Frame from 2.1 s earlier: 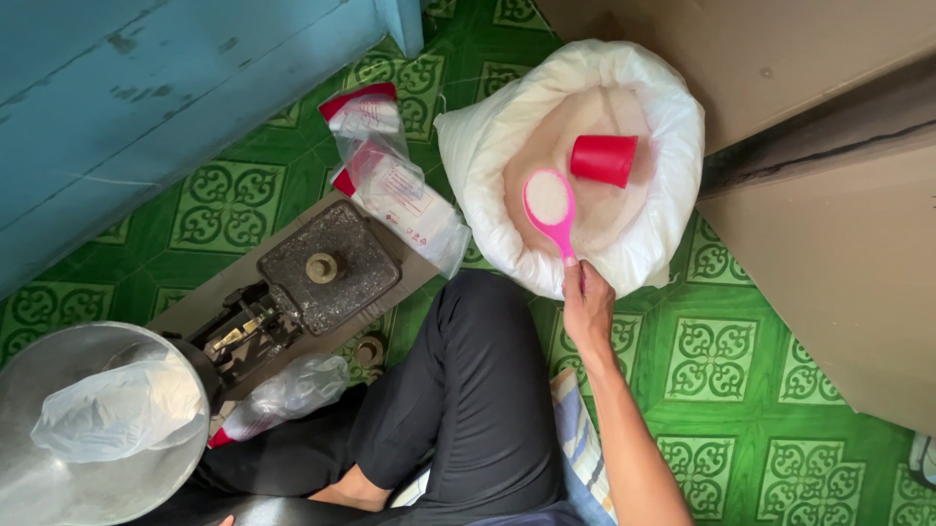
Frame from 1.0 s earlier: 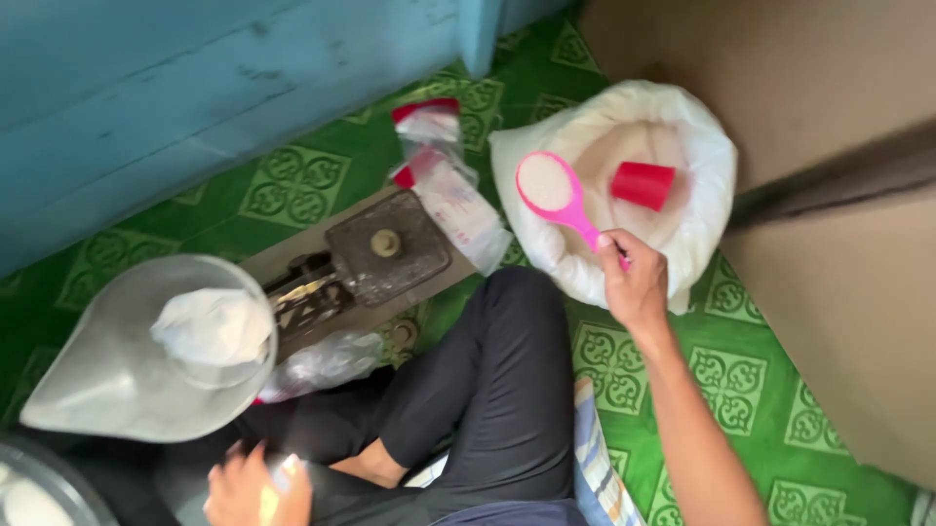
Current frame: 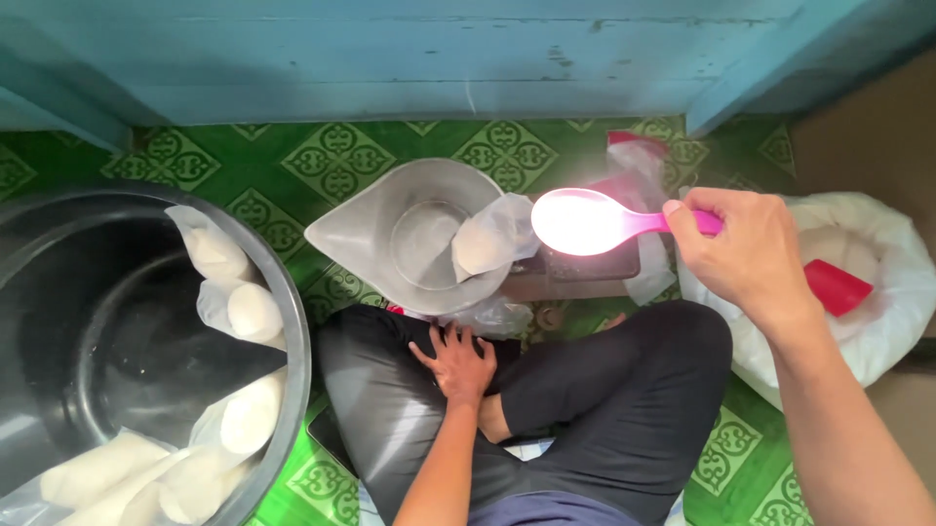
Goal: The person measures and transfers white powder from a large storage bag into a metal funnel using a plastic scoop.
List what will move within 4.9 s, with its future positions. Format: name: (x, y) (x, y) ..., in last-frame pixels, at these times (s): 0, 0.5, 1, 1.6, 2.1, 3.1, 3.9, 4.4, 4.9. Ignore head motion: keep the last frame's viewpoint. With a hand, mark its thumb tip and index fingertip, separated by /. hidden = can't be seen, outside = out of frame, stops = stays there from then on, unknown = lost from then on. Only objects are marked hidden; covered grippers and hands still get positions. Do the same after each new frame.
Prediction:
pink plastic scoop: (617, 222) (603, 225) (579, 219) (561, 220) stops
right hand: (679, 212)/(688, 216) (654, 216)/(670, 211) (627, 208)/(647, 202) (596, 206)/(619, 201) (595, 210)/(620, 203) (601, 214)/(623, 211) (609, 215)/(631, 210) stops

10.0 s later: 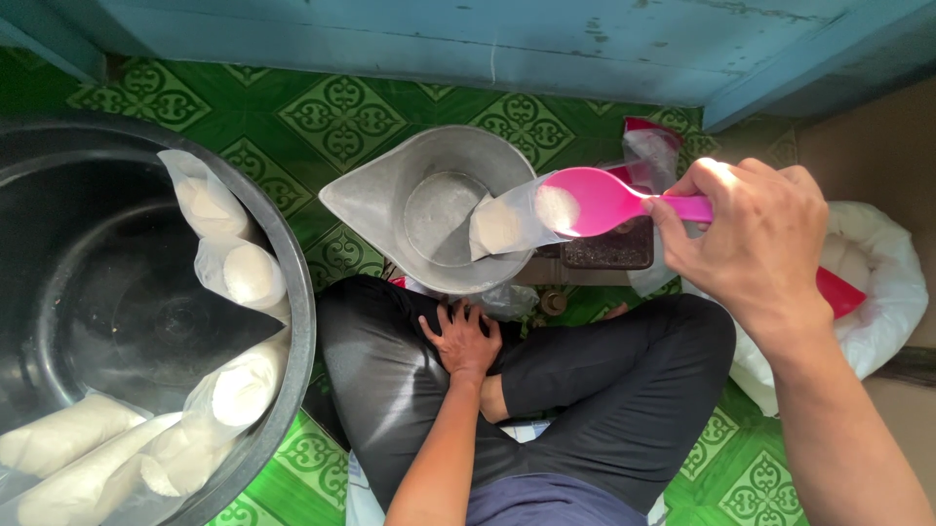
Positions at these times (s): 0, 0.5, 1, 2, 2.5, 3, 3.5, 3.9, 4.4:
pink plastic scoop: (617, 203) (617, 201) (618, 202) (614, 206) (615, 204) (653, 209) (705, 227) (796, 267) (789, 311)
left hand: (486, 319)/(477, 312) (486, 320)/(478, 314) (486, 320)/(477, 314) (483, 318)/(475, 311) (482, 318)/(474, 310) (481, 317)/(469, 304) (477, 312)/(468, 310) (459, 314)/(450, 311) (442, 318)/(429, 313)
right hand: (666, 199)/(692, 197) (661, 197)/(691, 195) (657, 195)/(689, 199) (646, 207)/(674, 220) (655, 210)/(683, 220) (703, 221)/(718, 216) (747, 269)/(742, 262) (803, 315)/(802, 297) (783, 345)/(794, 334)

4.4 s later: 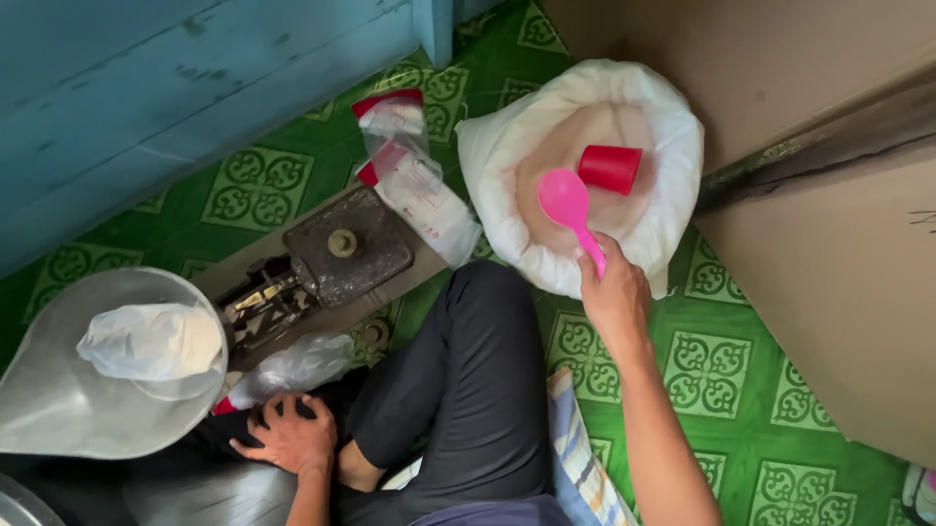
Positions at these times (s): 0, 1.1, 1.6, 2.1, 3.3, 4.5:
pink plastic scoop: (573, 216) (564, 201) (563, 210) (571, 214) (390, 233) (130, 381)
right hand: (582, 258)/(593, 235) (576, 252)/(578, 225) (582, 253)/(571, 242) (583, 265)/(586, 248) (439, 244)/(466, 236) (162, 378)/(139, 350)

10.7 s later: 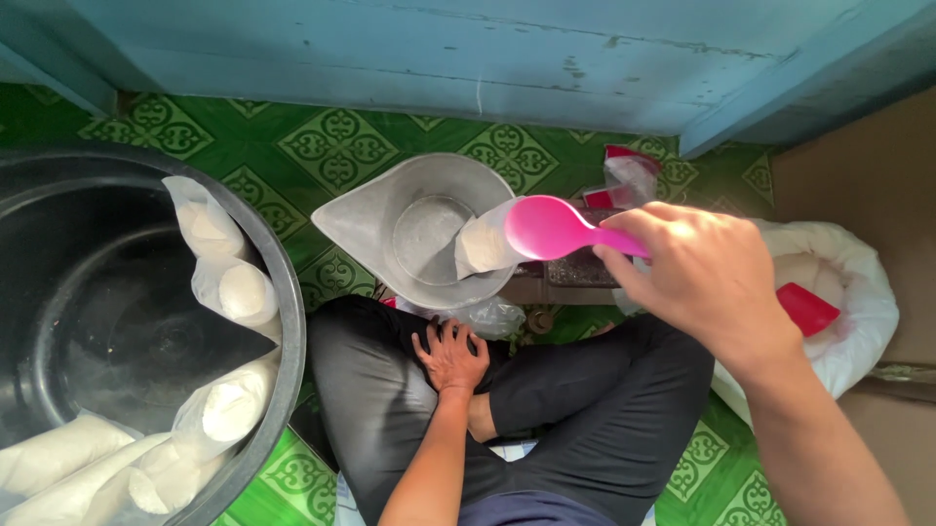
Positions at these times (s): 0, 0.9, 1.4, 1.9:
pink plastic scoop: (573, 232) (669, 276) (784, 338) (781, 361)
left hand: (473, 337)/(465, 328) (465, 332)/(460, 332) (442, 335)/(432, 330) (437, 335)/(427, 332)
right hand: (609, 244)/(620, 226) (699, 318)/(705, 302) (792, 373)/(802, 367) (772, 393)/(789, 375)

